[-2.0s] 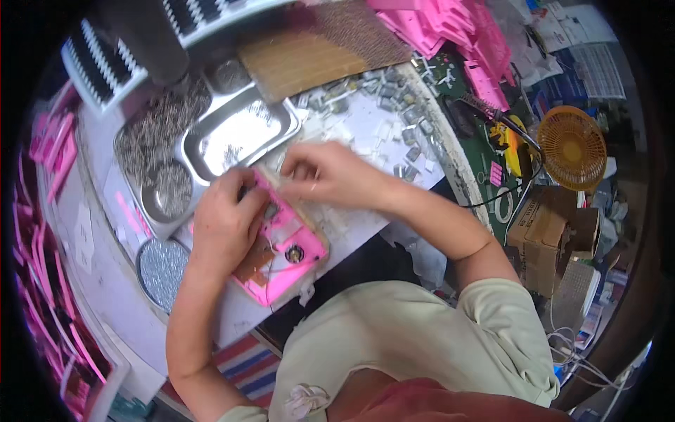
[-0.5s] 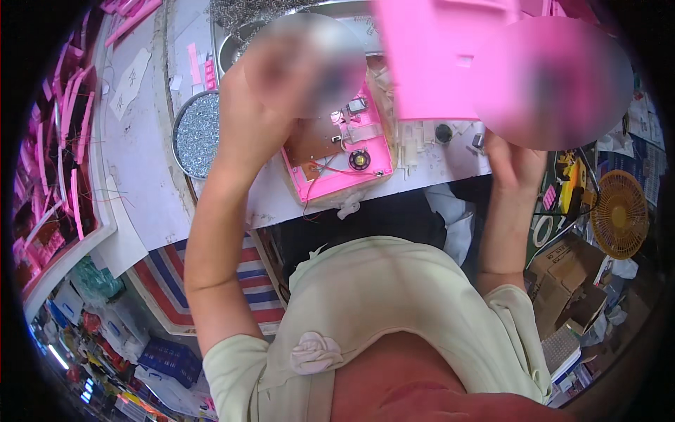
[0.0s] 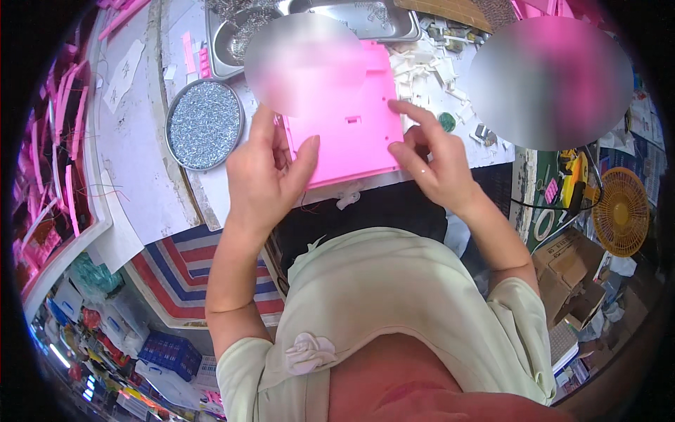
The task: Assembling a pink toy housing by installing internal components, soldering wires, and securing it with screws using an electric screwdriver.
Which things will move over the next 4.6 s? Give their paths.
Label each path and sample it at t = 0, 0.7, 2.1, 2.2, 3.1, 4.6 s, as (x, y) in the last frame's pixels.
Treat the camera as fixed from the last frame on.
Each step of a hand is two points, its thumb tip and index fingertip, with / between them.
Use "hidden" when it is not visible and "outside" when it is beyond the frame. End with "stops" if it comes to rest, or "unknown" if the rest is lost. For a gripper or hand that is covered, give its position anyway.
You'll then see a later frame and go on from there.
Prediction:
pink plastic back cover: (343, 116) (327, 117) (328, 118) (329, 117) (317, 110) (317, 110)
left hand: (312, 141)/(272, 81) (304, 153)/(269, 119) (310, 153)/(281, 119) (314, 151)/(283, 115) (197, 129)/(194, 138) (258, 103)/(255, 99)
right hand: (391, 150)/(393, 106) (379, 147)/(378, 101) (374, 72)/(388, 82) (376, 73)/(392, 83) (197, 106)/(207, 97) (226, 36)/(226, 33)

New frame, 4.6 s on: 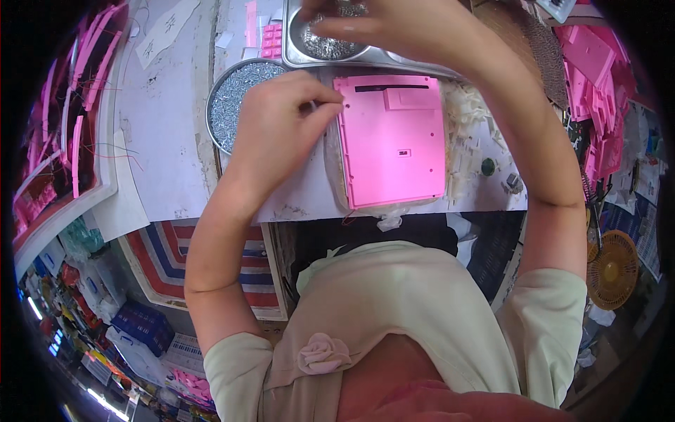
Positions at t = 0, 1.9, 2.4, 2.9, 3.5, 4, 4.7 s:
gray electric screwdriver: hidden hidden hidden (436, 19) (538, 72) (590, 148) (595, 189)
left hand: (330, 104)/(328, 98) (421, 182)/(426, 173) (264, 112)/(256, 101) (255, 114)/(246, 122) (345, 115)/(336, 115) (393, 153)/(378, 125) (394, 163)/(396, 159)
right hand: (327, 23)/(324, 19) (469, 132)/(469, 115) outside (422, 70)/(400, 34) (573, 101)/(537, 54) (612, 183)/(593, 139) (610, 229)/(566, 164)

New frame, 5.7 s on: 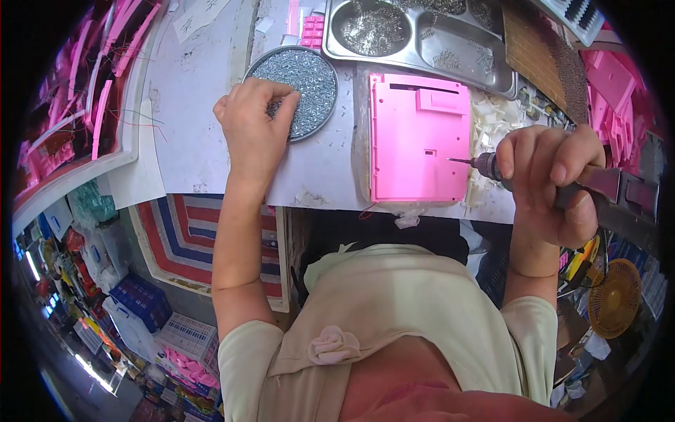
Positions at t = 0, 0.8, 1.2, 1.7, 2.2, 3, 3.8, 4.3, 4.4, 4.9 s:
gray electric screwdriver: (585, 192) (613, 218) (612, 213) (582, 238) (551, 264) (584, 201) (571, 75) (605, 178) (603, 182) (590, 180)
left hand: (297, 96)/(290, 98) (367, 109)/(365, 104) (429, 157)/(430, 154) (429, 152)/(436, 148) (433, 154)/(438, 149) (430, 160)/(428, 152) (432, 158)/(427, 153) (425, 159)/(430, 149) (423, 156)/(426, 145) (425, 158)/(425, 140)
right hand: (584, 219)/(560, 175) (594, 219)/(575, 183) (570, 214)/(566, 175) (542, 243)/(540, 212) (495, 259)/(503, 242) (521, 190)/(530, 178) (489, 72)/(495, 72) (595, 229)/(570, 168) (590, 227)/(563, 168) (580, 208)/(553, 156)

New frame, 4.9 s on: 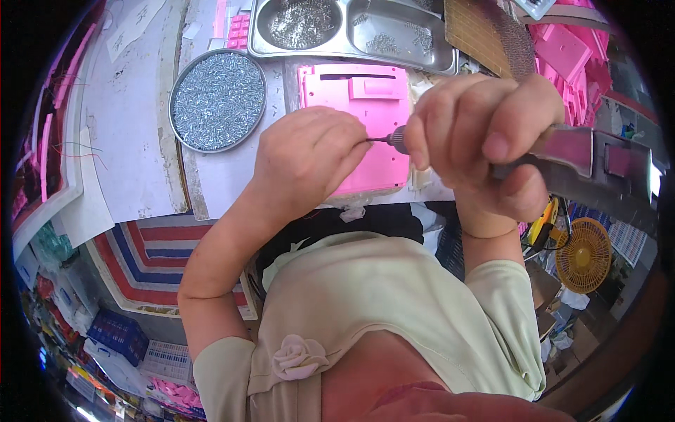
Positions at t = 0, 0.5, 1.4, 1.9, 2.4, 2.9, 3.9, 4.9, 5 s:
gray electric screwdriver: (548, 160) (550, 125) (578, 124) (451, 1) outside (440, 61) (397, 146) (414, 228) (409, 237)
left hand: (363, 147)/(359, 130) (369, 126)/(360, 112) (369, 133)/(367, 131) (326, 162)/(316, 170) (329, 164)/(322, 169) (323, 156)/(317, 153) (222, 102)/(215, 105) (321, 182)/(310, 172) (320, 177)/(310, 174)
right hand: (539, 193)/(501, 137) (521, 131)/(494, 92) (567, 117)/(549, 84) (332, 19)/(341, 8) (320, 32)/(355, 32) (414, 137)/(377, 69) (305, 183)/(331, 139) (339, 254)/(338, 199) (342, 263)/(342, 204)

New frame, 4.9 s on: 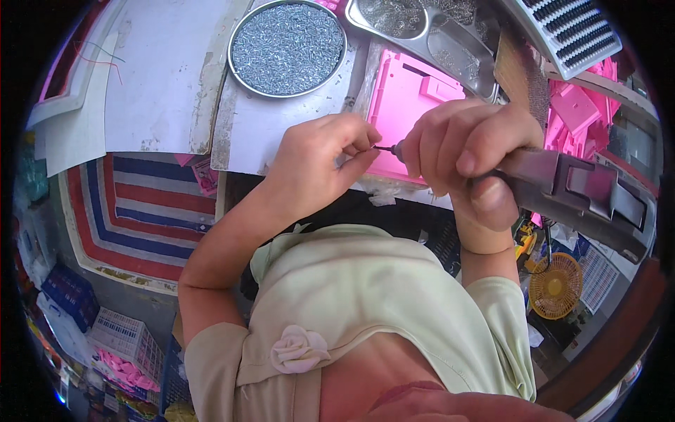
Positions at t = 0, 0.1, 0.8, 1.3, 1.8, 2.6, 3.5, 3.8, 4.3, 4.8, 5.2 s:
pink plastic back cover: (409, 111) (409, 111) (409, 111) (409, 111) (409, 111) (409, 111) (409, 111) (409, 111) (409, 111) (409, 111) (401, 123)
gray electric screwdriver: (538, 188) (539, 192) (551, 187) (524, 161) (529, 165) (537, 203) (480, 246) (589, 211) (565, 169) (574, 205) (578, 201)
left hand: (373, 159)/(369, 146) (373, 155)/(369, 148) (367, 161)/(362, 164) (350, 149)/(342, 146) (361, 149)/(353, 147) (360, 153)/(361, 147) (350, 176)/(389, 150) (398, 175)/(428, 153) (399, 158)/(426, 138) (404, 161)/(426, 140) (414, 95)/(422, 63)
right hand: (468, 205)/(466, 161) (481, 209)/(473, 165) (554, 208)/(517, 172) (476, 159)/(456, 131) (482, 161)/(469, 133) (507, 230)/(477, 170) (381, 224)/(392, 201) (569, 192)/(564, 166) (529, 141)/(523, 125) (535, 176)/(533, 164) (553, 190)/(546, 174)

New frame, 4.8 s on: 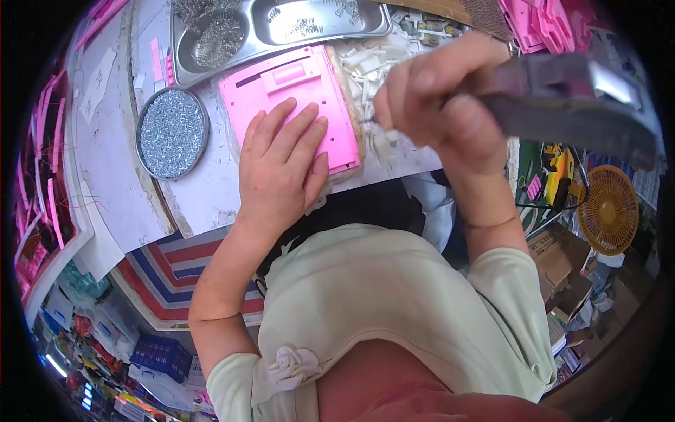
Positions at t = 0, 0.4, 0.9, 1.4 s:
pink plastic back cover: (290, 111) (295, 120) (224, 244) hidden
pink toy housing with circuit board: hidden (308, 178) (226, 247) hidden
gray electric screwdriver: (533, 103) (537, 92) (535, 85) (512, 10)
left hand: (317, 155)/(322, 123) (285, 89)/(268, 57) (223, 257)/(227, 266) (94, 142)/(103, 138)
right hand: (413, 99)/(402, 81) (469, 99)/(443, 79) (545, 74)/(511, 41) (470, 33)/outside

